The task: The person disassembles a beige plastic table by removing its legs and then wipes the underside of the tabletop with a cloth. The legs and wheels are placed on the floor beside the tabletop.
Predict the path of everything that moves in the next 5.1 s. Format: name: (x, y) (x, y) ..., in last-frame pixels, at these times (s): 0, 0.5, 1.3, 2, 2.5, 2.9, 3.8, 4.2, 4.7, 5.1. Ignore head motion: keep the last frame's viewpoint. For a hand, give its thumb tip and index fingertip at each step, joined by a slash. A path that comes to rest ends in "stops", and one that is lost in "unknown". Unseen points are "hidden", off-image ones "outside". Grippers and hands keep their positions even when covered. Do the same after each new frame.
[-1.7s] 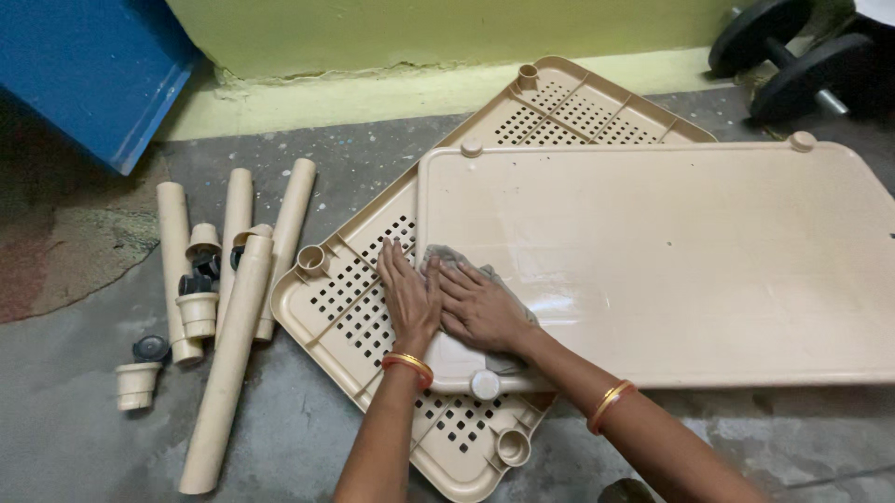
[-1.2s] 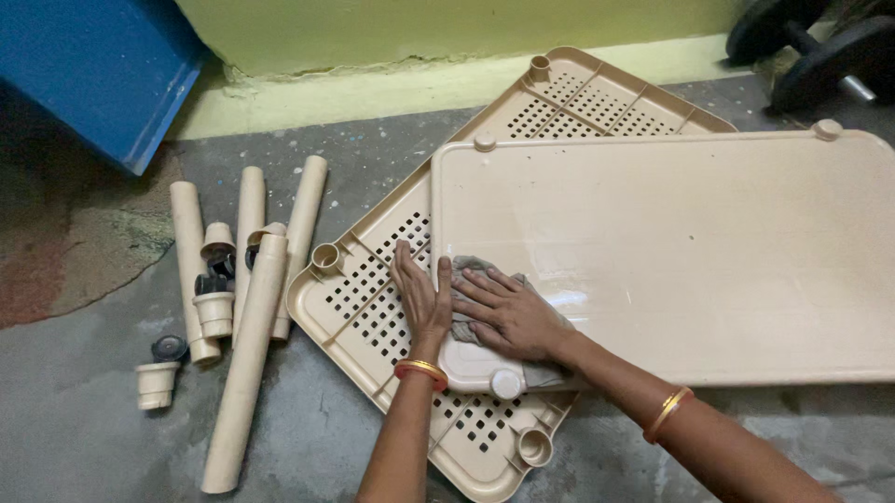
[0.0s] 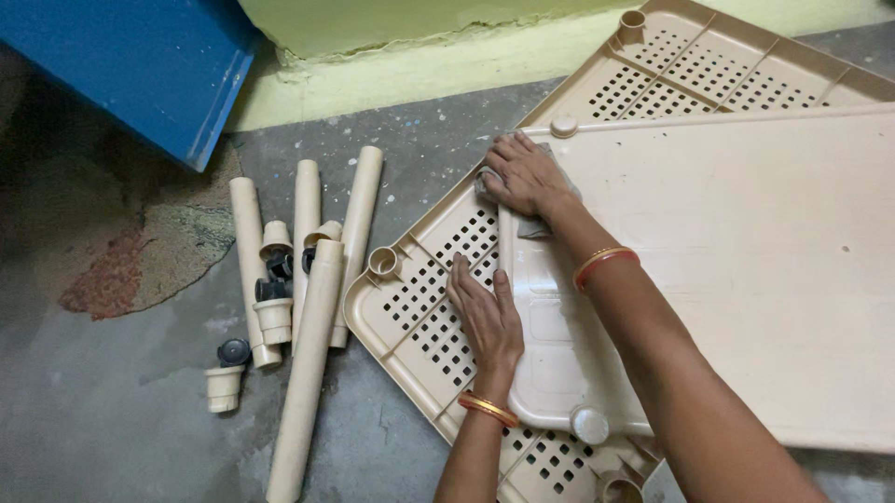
grey cleaning cloth: (526, 186) (535, 182) (592, 192) (539, 198) (560, 322) (580, 378) (692, 385) (863, 354) (635, 301) (624, 231)
solid beige plastic tabletop: (776, 268) (776, 268) (776, 268) (776, 268) (776, 268) (833, 265) (822, 235) (828, 244) (838, 236) (830, 232)
left hand: (500, 271)/(464, 257) (512, 270)/(469, 259) (506, 269)/(468, 259) (511, 270)/(470, 256) (525, 261)/(501, 241) (558, 247)/(552, 230) (565, 285)/(547, 236) (610, 271)/(547, 229) (591, 263)/(550, 229) (586, 262)/(552, 230)
right hand: (486, 179)/(489, 162) (515, 149)/(526, 128) (571, 170)/(585, 147) (506, 199)/(501, 170) (515, 320)/(505, 277) (522, 380)/(503, 348) (678, 419)/(668, 381) (815, 364)/(827, 326) (599, 325)/(584, 288) (594, 251)/(582, 217)

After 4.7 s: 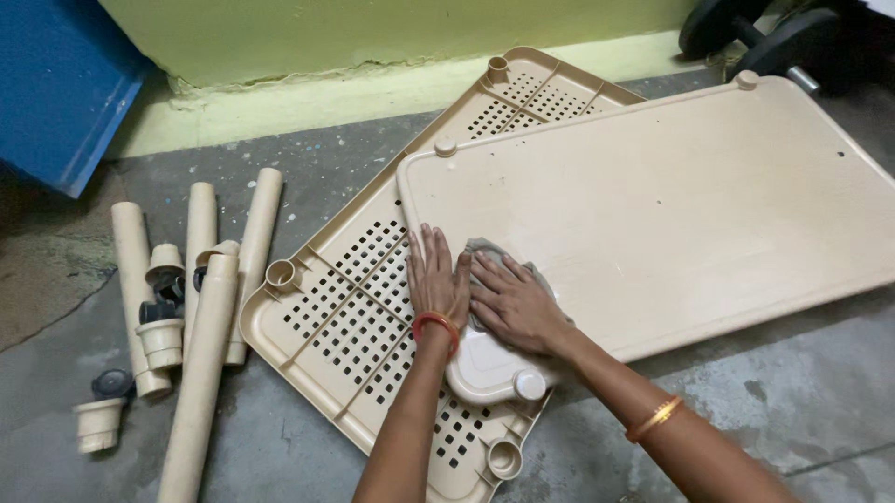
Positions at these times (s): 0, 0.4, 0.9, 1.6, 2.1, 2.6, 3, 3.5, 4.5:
grey cleaning cloth: (503, 282) (493, 226) (648, 259) (448, 233) (440, 183) (498, 314) (553, 321) (546, 356) (579, 349)
left hand: (466, 253)/(433, 228) (461, 252)/(434, 229) (456, 248)/(429, 230) (441, 254)/(390, 241) (427, 251)/(388, 245) (442, 249)/(408, 233) (463, 250)/(425, 237) (476, 256)/(431, 240) (473, 252)/(432, 239)
right hand: (476, 306)/(463, 276) (471, 245)/(459, 216) (620, 255)/(626, 228) (425, 250)/(406, 231) (409, 190)/(401, 168) (460, 327)/(458, 291) (534, 343)/(522, 306) (526, 371)/(526, 346) (550, 375)/(549, 347)

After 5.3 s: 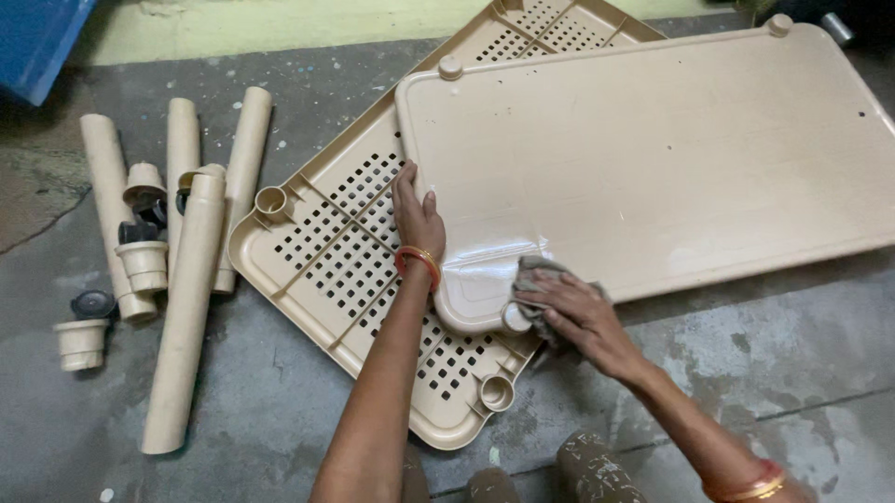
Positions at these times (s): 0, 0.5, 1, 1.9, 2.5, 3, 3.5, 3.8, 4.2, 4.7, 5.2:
grey cleaning cloth: (550, 295) (503, 310) (470, 292) (419, 247) (430, 136) (454, 68) (426, 100) (424, 151) (430, 160) (444, 66) (431, 129)
solid beige plastic tabletop: (654, 168) (660, 167) (652, 169) (659, 168) (648, 173) (645, 178) (647, 180) (649, 176) (650, 179) (647, 176) (644, 183)
left hand: (429, 196)/(411, 164) (429, 201)/(417, 170) (420, 200)/(408, 161) (442, 237)/(374, 198) (424, 131)/(410, 109) (437, 69)/(458, 31) (412, 102)/(399, 63) (407, 144)/(397, 120) (423, 162)/(409, 120) (442, 45)/(449, 38) (414, 132)/(431, 88)
right hand: (547, 309)/(525, 294) (504, 343)/(457, 343) (423, 311)/(407, 267) (484, 185)/(489, 145) (475, 187)/(483, 143) (472, 183)/(483, 140) (471, 184)/(480, 141) (469, 183)/(479, 142) (471, 177)/(482, 138) (470, 166)/(483, 125) (467, 171)/(480, 130)

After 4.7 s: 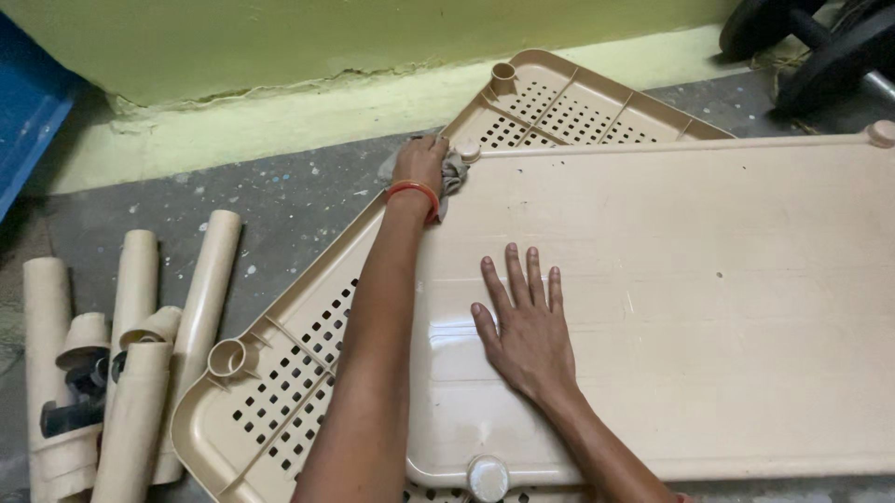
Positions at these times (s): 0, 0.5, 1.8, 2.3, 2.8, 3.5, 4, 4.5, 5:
grey cleaning cloth: (442, 175) (432, 247) (505, 337) (491, 367) (447, 221) (642, 359) (501, 366) (647, 360) (510, 331)
solid beige plastic tabletop: (696, 296) (699, 313) (723, 317) stops
left hand: (438, 156)/(444, 146) (413, 252)/(428, 205) (460, 284)/(428, 247) (404, 338)/(349, 326) (431, 335)/(360, 320) (431, 334)/(362, 320) (431, 331)/(369, 316) (437, 330)/(373, 314) (438, 332)/(374, 316)
right hand: (479, 309)/(490, 258) (476, 314)/(487, 264) (522, 306)/(500, 268) (462, 422)/(435, 388) (413, 241)/(397, 220) (630, 390)/(605, 356) (466, 413)/(450, 371) (638, 397)/(610, 362) (484, 375)/(467, 336)

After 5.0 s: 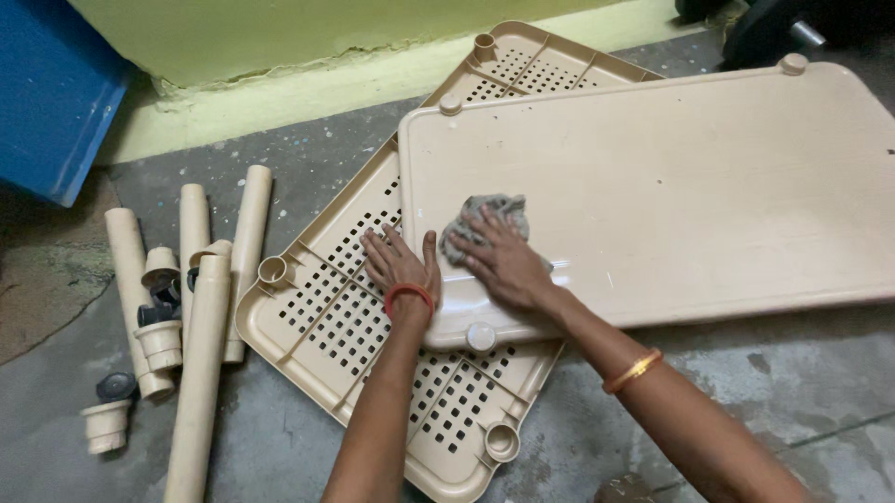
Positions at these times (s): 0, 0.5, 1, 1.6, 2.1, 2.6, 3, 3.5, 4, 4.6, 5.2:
grey cleaning cloth: (485, 229) (511, 243) (510, 248) (509, 249) (509, 250) (513, 247) (511, 246) (558, 215) stops
right hand: (465, 262)/(452, 236) (511, 254)/(507, 242) (513, 258)/(515, 253) (510, 273)/(512, 247) (511, 274)/(516, 246) (517, 273)/(518, 245) (513, 268)/(516, 242) (518, 257)/(519, 237) (519, 261)/(517, 257) stops

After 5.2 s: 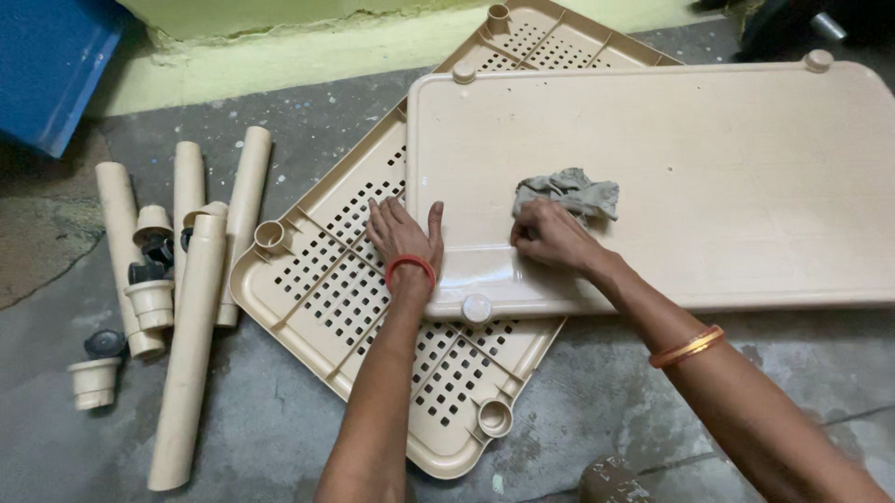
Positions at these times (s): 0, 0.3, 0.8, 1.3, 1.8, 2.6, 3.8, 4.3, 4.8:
grey cleaning cloth: (566, 194) (566, 194) (568, 234) (558, 218) (550, 234) (484, 239) (512, 269) (498, 263) (515, 257)
left hand: (440, 205)/(388, 200) (440, 205)/(388, 202) (442, 201)/(388, 198) (441, 207)/(390, 203) (411, 198)/(388, 204) (405, 197)/(385, 201) (420, 198)/(384, 201) (425, 198)/(388, 200) (431, 199)/(390, 199)
right hand: (524, 239)/(521, 240) (521, 238)/(521, 235) (516, 254)/(522, 243) (514, 239)/(511, 238) (498, 259)/(497, 258) (442, 268)/(439, 263) (477, 289)/(476, 287) (474, 288)/(459, 292) (488, 288)/(479, 282)

